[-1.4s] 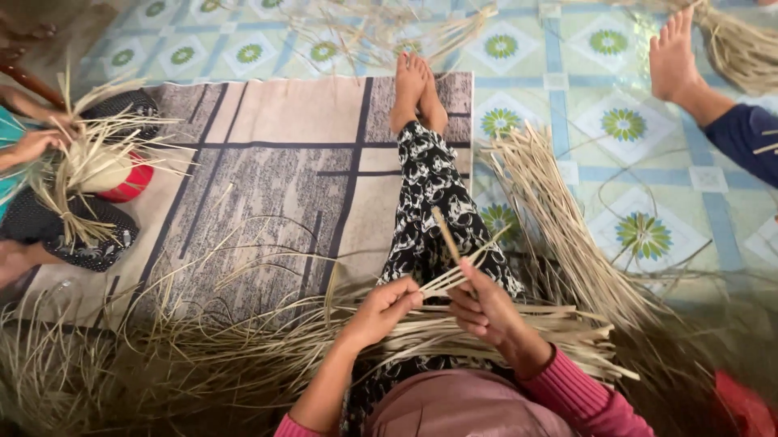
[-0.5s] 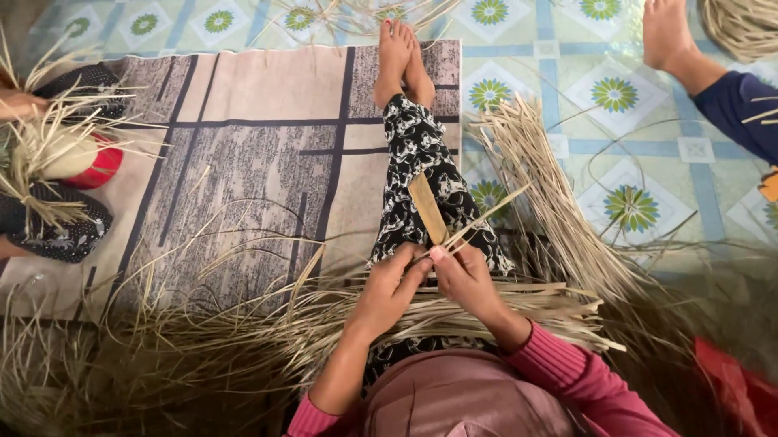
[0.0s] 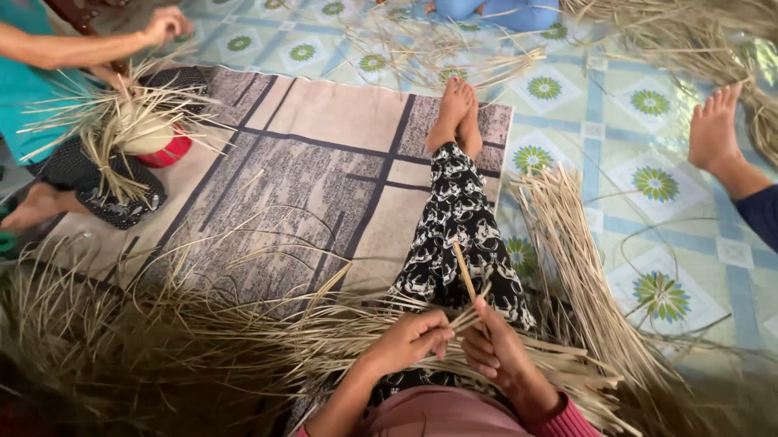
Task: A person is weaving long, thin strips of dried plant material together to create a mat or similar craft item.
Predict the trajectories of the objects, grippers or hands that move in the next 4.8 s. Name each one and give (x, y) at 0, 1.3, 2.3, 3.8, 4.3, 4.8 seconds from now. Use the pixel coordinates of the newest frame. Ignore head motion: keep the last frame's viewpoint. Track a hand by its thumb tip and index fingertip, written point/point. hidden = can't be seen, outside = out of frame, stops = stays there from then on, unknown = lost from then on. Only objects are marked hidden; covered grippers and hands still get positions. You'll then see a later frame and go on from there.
flat bamboo scraper stick: (467, 279) (479, 269) (536, 267) (471, 284) (481, 257) (572, 257)
small bunch of dried leaf strips: (459, 322) (423, 284) (437, 285) (479, 243) (498, 289) (495, 296)
left hand: (448, 334)/(448, 340) (466, 278)/(469, 271) (468, 293)/(473, 285) (470, 259)/(469, 267) (474, 311)/(467, 316) (427, 297)/(427, 309)
right hand: (480, 300)/(468, 328) (494, 283)/(480, 296) (561, 284)/(565, 305) (476, 317)/(467, 319) (491, 291)/(494, 325) (596, 283)/(594, 323)

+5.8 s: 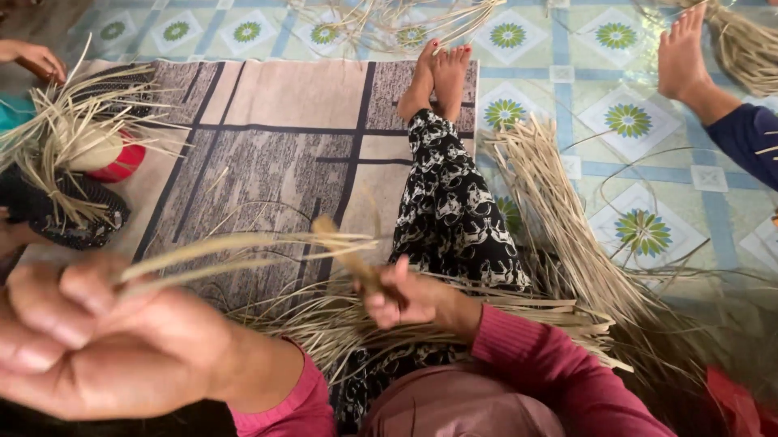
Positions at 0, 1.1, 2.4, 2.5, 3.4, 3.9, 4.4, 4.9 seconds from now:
flat bamboo scraper stick: (353, 260) (593, 259) (606, 252) (599, 254) (597, 212) hidden hidden hidden
left hand: outside/(35, 369) (250, 334)/(208, 345) (447, 235)/(450, 238) (398, 223)/(390, 229) (433, 249)/(425, 225) (507, 279)/(519, 249) (505, 267)/(513, 237) (505, 267)/(513, 240)
right hand: (398, 254)/(358, 282) (576, 295)/(588, 296) (595, 277)/(598, 282) (587, 276)/(590, 280) (595, 229)/(591, 237) (543, 178)/(546, 186) (519, 168)/(530, 157) (533, 171)/(531, 175)

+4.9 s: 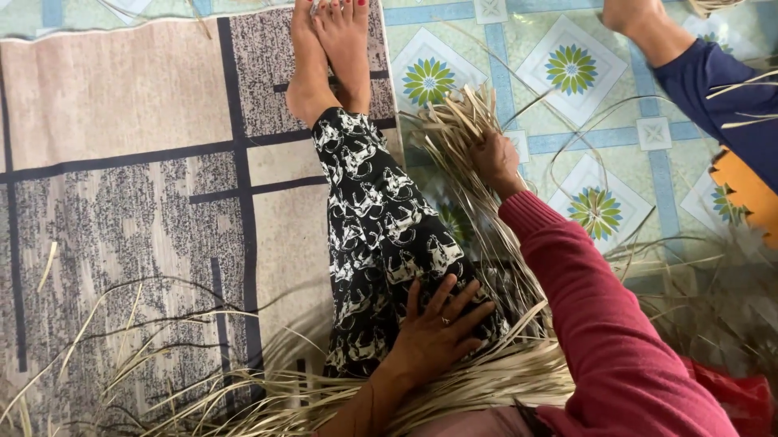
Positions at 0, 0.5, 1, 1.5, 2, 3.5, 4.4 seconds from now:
flat bamboo scraper stick: hidden (501, 105) (533, 101) (519, 103) hidden (537, 219) (601, 257)
few long dried leaf strips: hidden hidden hidden hidden hidden (481, 229) (444, 228)
left hand: (483, 345)/(489, 304) (481, 342)/(487, 301) (478, 344)/(483, 304) (477, 350)/(484, 309) (476, 345)/(487, 311) (442, 208)/(446, 199) (295, 179)/(310, 184)
right hand: (479, 143)/(478, 148) (493, 136)/(497, 132) (509, 137)/(515, 137) (503, 142)/(505, 145) (469, 176)/(482, 164) (522, 259)/(524, 248) (588, 292)/(594, 291)

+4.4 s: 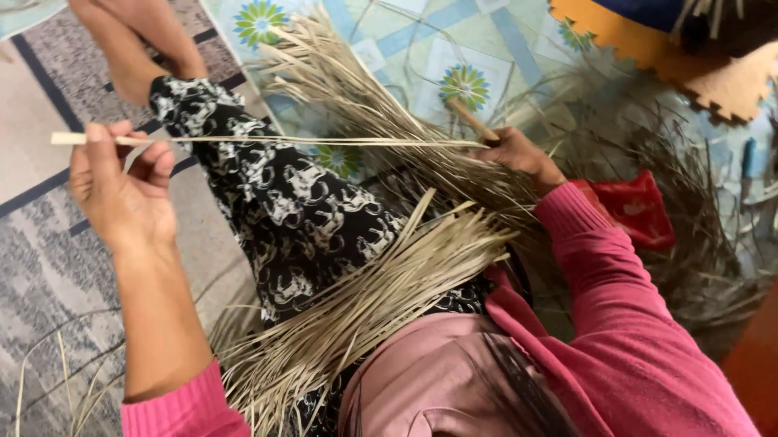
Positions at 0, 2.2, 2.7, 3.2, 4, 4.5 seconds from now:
flat bamboo scraper stick: (475, 123) (551, 164) (562, 177) (576, 139) (306, 178) (306, 218)
few long dried leaf strips: (304, 141) (530, 175) (290, 111) (286, 140) (267, 256) (317, 266)
left hand: (91, 127)/(115, 130) (521, 158)/(534, 164) unknown
right hand: (476, 159)/(483, 156) (542, 193)/(565, 198) (530, 205)/(534, 198) (561, 158)/(572, 167) (318, 213)/(307, 217) (319, 252)/(320, 258)

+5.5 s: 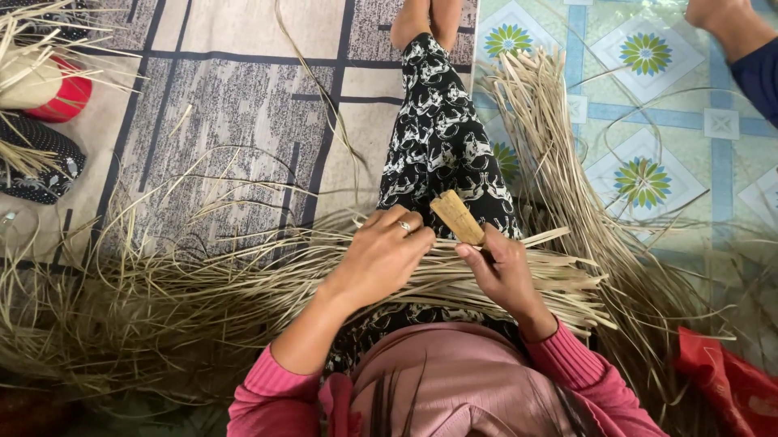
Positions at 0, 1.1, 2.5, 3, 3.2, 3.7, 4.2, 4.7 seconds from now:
flat bamboo scraper stick: (459, 220) (470, 202) (472, 185) (450, 214) (481, 198) (544, 172) (490, 174) (458, 196)
few long dried leaf strips: (440, 243) (484, 234) (489, 219) (467, 235) (462, 238) (398, 204) (477, 222) (477, 235)
left hand: (420, 241)/(426, 238) (472, 249)/(476, 254) (451, 237)/(472, 215) (460, 242)/(460, 254) (431, 244)/(436, 254) (373, 214)/(383, 214) (451, 227)/(459, 227) (465, 240)/(469, 246)
right hand: (457, 244)/(469, 251) (476, 232)/(478, 265) (473, 217)/(466, 235) (468, 230)/(465, 264) (499, 215)/(501, 250) (534, 196)/(513, 196) (465, 241)/(468, 238) (470, 231)/(471, 263)

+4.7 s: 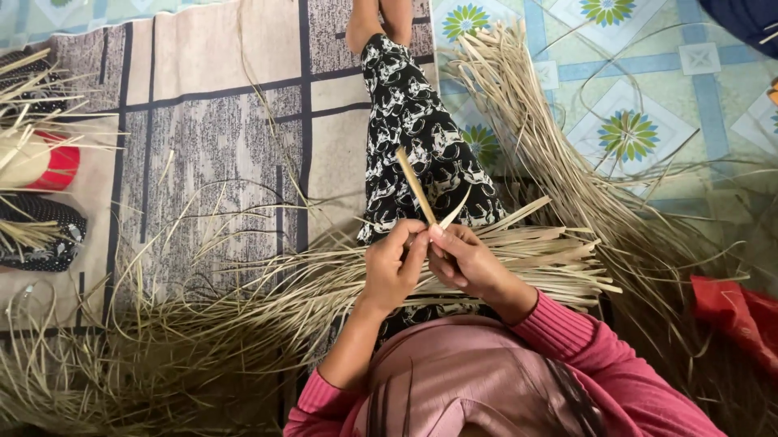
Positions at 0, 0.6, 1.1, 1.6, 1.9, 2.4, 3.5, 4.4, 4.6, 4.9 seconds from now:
flat bamboo scraper stick: (417, 191) (460, 169) (426, 188) (432, 186) (425, 193) (540, 164) hidden (466, 162) (455, 166) (439, 174)
few long dried leaf strips: (440, 226) (380, 203) (452, 230) (435, 218) (449, 224) (301, 218) hidden (449, 206) (447, 208) (453, 214)
left hand: (426, 234)/(432, 238) (355, 217)/(353, 213) (418, 242)/(435, 233) (415, 231)/(418, 226) (428, 243)/(431, 240) (290, 236)/(290, 231) (558, 171)/(489, 208) (422, 226)/(428, 220) (426, 219)/(440, 225) (442, 225)/(452, 245)
right hand: (436, 223)/(443, 254) (460, 201)/(467, 218) (436, 224)/(427, 245) (438, 220)/(435, 241) (438, 227)/(439, 250) (576, 156)/(566, 180) (441, 228)/(434, 233) (464, 196)/(454, 217) (447, 210)/(444, 226) (447, 209)/(446, 231)

